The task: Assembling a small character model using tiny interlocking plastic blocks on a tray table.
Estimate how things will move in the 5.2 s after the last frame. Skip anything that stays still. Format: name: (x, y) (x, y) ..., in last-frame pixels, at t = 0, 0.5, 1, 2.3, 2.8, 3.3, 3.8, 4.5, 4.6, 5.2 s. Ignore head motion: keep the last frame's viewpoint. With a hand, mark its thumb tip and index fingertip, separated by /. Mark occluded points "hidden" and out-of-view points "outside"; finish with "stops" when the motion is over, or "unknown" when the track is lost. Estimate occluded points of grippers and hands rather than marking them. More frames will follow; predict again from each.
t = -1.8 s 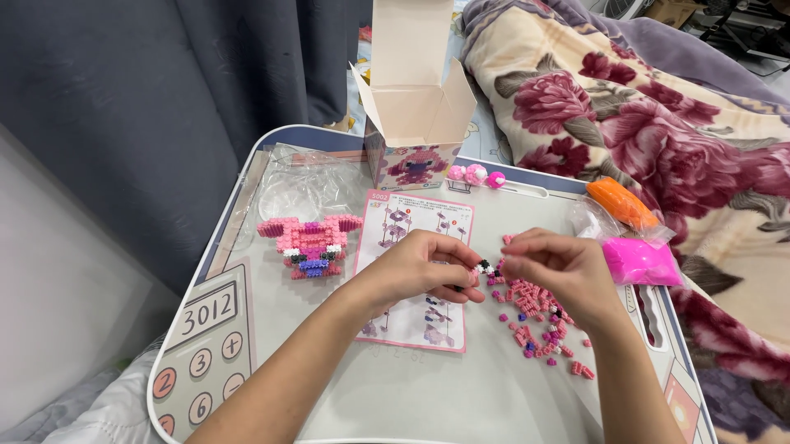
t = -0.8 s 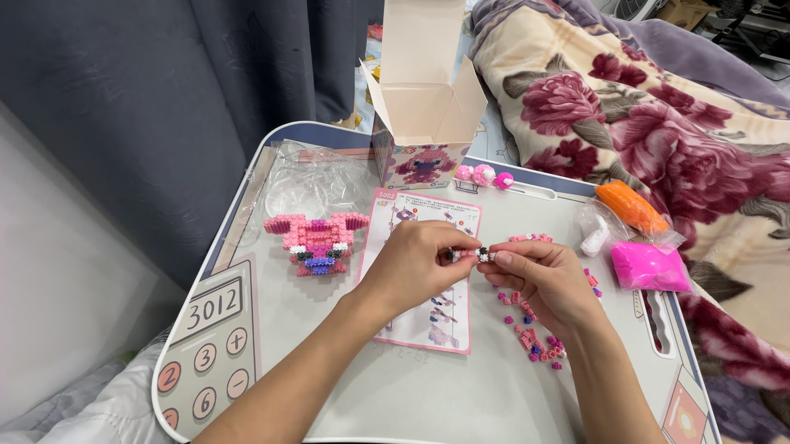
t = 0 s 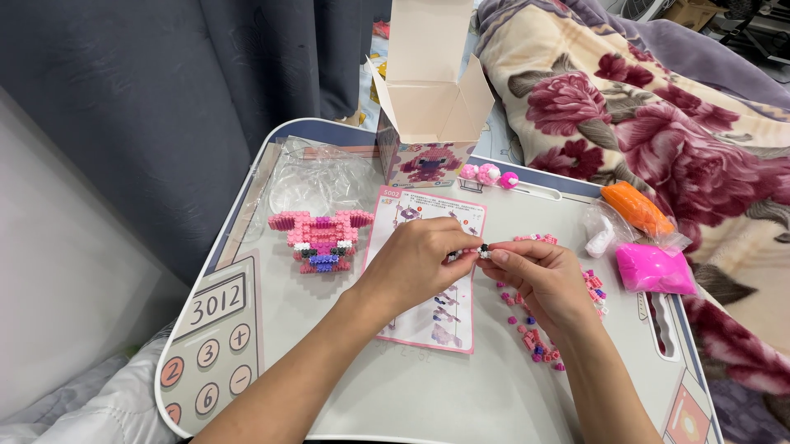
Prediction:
pink, black and white block strip: (470, 252) (471, 253) (471, 256) (466, 250) (478, 257) (479, 258) (463, 233) (467, 252) stops
tiny white block: hidden hidden hidden (562, 333) (557, 337) (548, 281) (517, 252) (492, 251) (489, 254) (485, 257)
left hand: (469, 251)/(481, 245) (470, 252)/(479, 248) (470, 254)/(479, 251) (479, 253)/(455, 247) (485, 254)/(465, 246) (489, 253)/(484, 241) (473, 237)/(470, 221) (477, 268)/(481, 248) (479, 271)/(479, 245) (474, 273)/(471, 250)
right hand: (494, 256)/(490, 247) (492, 256)/(490, 247) (490, 265)/(490, 242) (570, 331)/(569, 336) (557, 343)/(557, 343) (543, 296)/(541, 277) (512, 264)/(511, 245) (497, 252)/(492, 245) (497, 252)/(490, 248) (494, 253)/(487, 255)

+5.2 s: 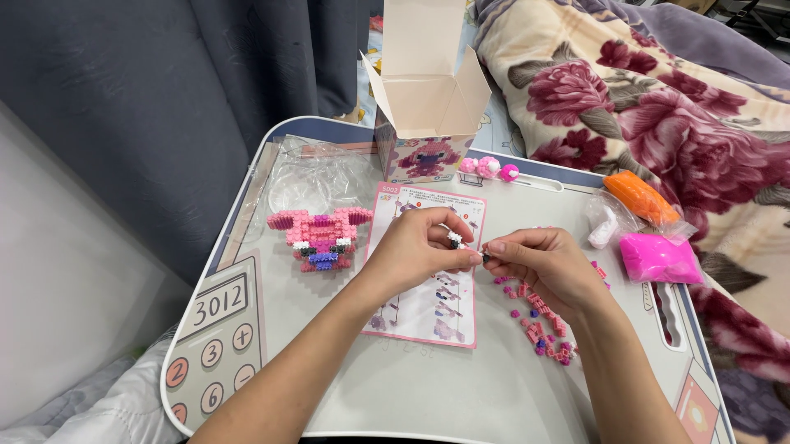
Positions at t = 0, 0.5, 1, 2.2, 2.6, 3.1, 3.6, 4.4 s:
pink, black and white block strip: (465, 247) (468, 246) (468, 244) (448, 232) (437, 225) (465, 244) (472, 238) (473, 241)
tiny white block: hidden hidden hidden (565, 336) (573, 325) (510, 246) (496, 237) (493, 237)
left hand: (474, 266)/(470, 243) (474, 265)/(470, 241) (473, 263)/(472, 237) (478, 241)/(475, 233) (471, 232)/(470, 224) (485, 258)/(488, 234) (485, 256)/(482, 237) (485, 248)/(484, 240)
right hand: (494, 246)/(487, 248) (494, 248)/(488, 248) (490, 253)/(491, 238) (571, 345)/(562, 336) (571, 335)/(575, 335) (509, 255)/(511, 236) (502, 243)/(501, 224) (505, 243)/(498, 231)

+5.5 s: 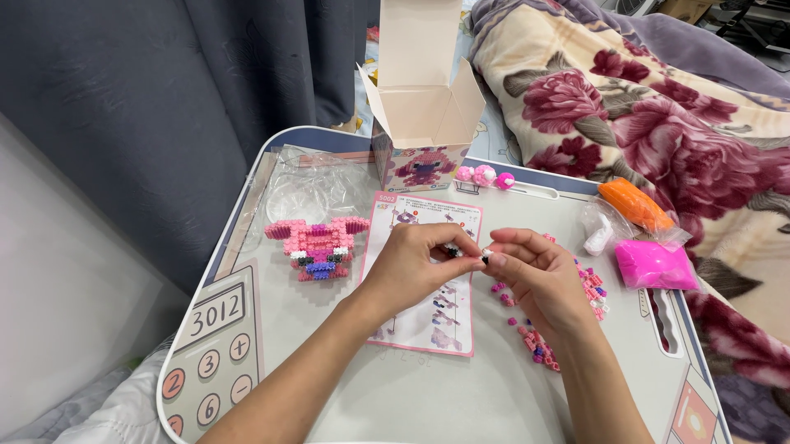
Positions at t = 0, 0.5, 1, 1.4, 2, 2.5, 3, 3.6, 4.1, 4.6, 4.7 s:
pink, black and white block strip: (468, 253) (471, 254) (462, 230) (450, 224) (462, 242) (470, 266) stops
tiny white block: (488, 252) (489, 254) (482, 235) hidden hidden hidden hidden hidden hidden hidden hidden
tiny pink block: hidden hidden hidden (516, 296) (524, 237) (482, 243) (475, 246) stops
left hand: (479, 263)/(480, 255) (484, 267)/(483, 248) (472, 238)/(470, 223) (464, 226)/(468, 218) (472, 253)/(464, 245) (469, 277)/(463, 264) (465, 277)/(462, 267) stops
right hand: (491, 264)/(493, 238) (494, 264)/(497, 245) (540, 292)/(530, 284) (516, 304)/(513, 295) (525, 245)/(520, 230) (482, 252)/(478, 241) (484, 251)/(476, 248) (483, 250)/(476, 252) (479, 249)/(474, 252) stops

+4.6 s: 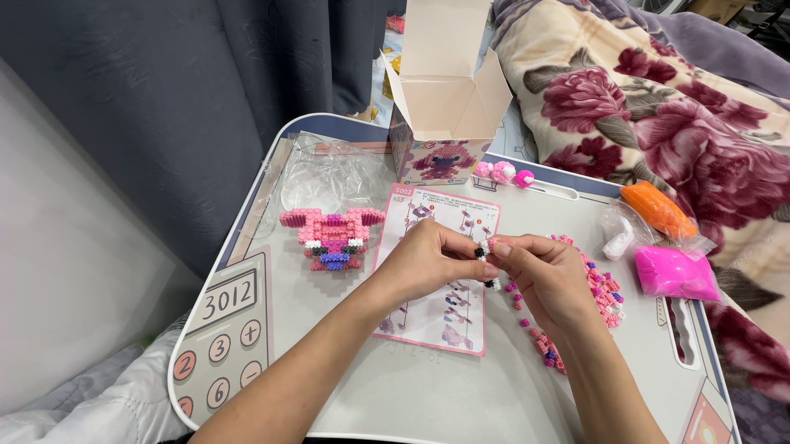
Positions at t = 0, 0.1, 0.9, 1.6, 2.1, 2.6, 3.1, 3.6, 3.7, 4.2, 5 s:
pink, black and white block strip: (488, 266) (487, 266) (492, 260) (492, 264) (490, 263) (490, 262) (487, 267) (491, 271) (492, 271) (487, 262) (468, 234)
tiny pink block: (492, 242) (492, 241) (497, 238) (498, 242) (496, 238) (496, 240) (497, 248) (502, 256) (502, 257) (494, 245) hidden
left hand: (483, 272)/(484, 267) (484, 273)/(485, 267) (495, 263)/(487, 260) (497, 269)/(487, 262) (494, 267)/(486, 260) (492, 269)/(485, 260) (489, 278)/(483, 266) (489, 282)/(489, 271) (492, 284)/(489, 273) (496, 265)/(487, 256) (473, 211)/(474, 216)
right hand: (497, 248)/(493, 247) (497, 248)/(492, 244) (504, 244)/(495, 239) (504, 244)/(498, 245) (503, 242)/(497, 247) (500, 241)/(495, 244) (494, 259)/(494, 226) (495, 267)/(517, 246) (495, 269)/(518, 248) (533, 277)/(521, 273) (523, 288)/(524, 272)

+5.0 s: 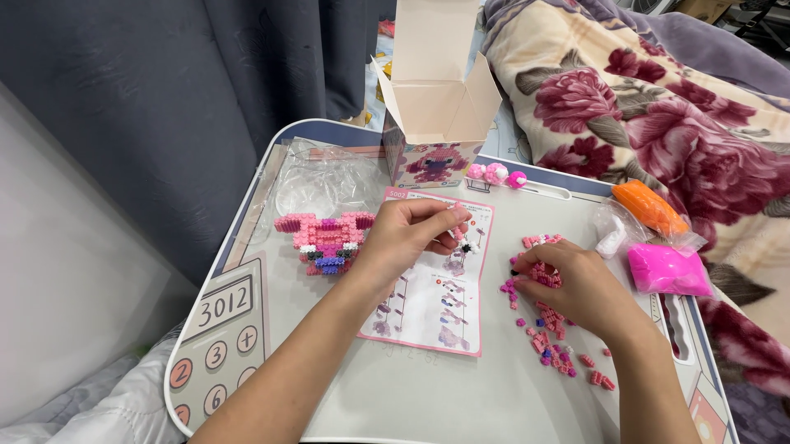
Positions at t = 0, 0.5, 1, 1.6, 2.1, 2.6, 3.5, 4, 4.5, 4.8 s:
pink, black and white block strip: (460, 236) (467, 251) (472, 261) (484, 268) (481, 268) (482, 268) (483, 272) (466, 241) stops
tiny pink block: (517, 277) (517, 259) (495, 245) (487, 245) (485, 246) (486, 243) (493, 252) (469, 224) (469, 224) hidden
tiny pink block: hidden hidden hidden hidden hidden hidden hidden hidden (549, 320) (547, 289)
left hand: (465, 213)/(467, 218) (477, 233)/(475, 233) (479, 250)/(479, 245) (492, 267)/(478, 245) (483, 261)/(472, 245) (481, 260)/(473, 243) (490, 272)/(486, 250) (471, 236)/(463, 232) stops
right hand: (517, 288)/(518, 272) (517, 270)/(510, 252) (499, 256)/(499, 236) (497, 243)/(490, 240) (496, 243)/(489, 239) (496, 241)/(489, 236) (494, 261)/(501, 242) (560, 318)/(552, 322) (549, 329)/(554, 330) (547, 302)/(563, 300)

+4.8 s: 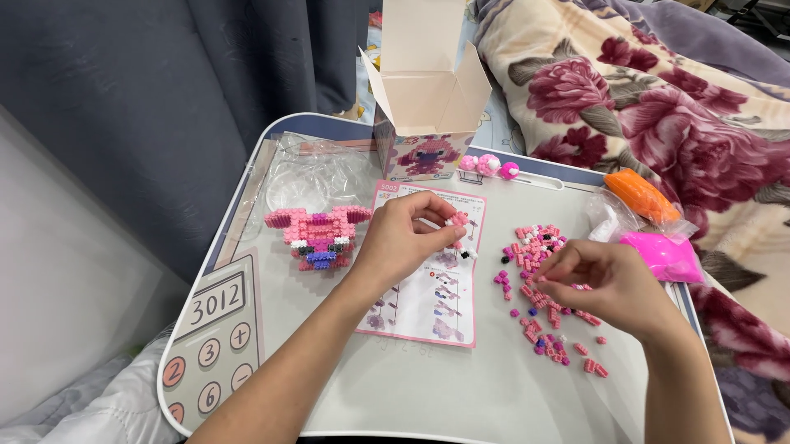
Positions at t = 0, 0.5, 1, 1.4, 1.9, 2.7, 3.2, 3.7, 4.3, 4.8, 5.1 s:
pink, black and white block strip: (460, 237) (466, 250) (466, 250) (468, 253) (478, 255) stops
tiny pink block: (539, 279) (508, 245) (489, 235) (492, 231) (479, 232) stops
left hand: (465, 231)/(455, 226) (466, 250)/(464, 230) (464, 251)/(461, 234) (467, 254)/(461, 238) (477, 257)/(467, 246) stops
right hand: (540, 291)/(555, 289) (504, 259)/(506, 241) (490, 245)/(491, 231) (496, 236)/(489, 219) (485, 231)/(478, 229) stops

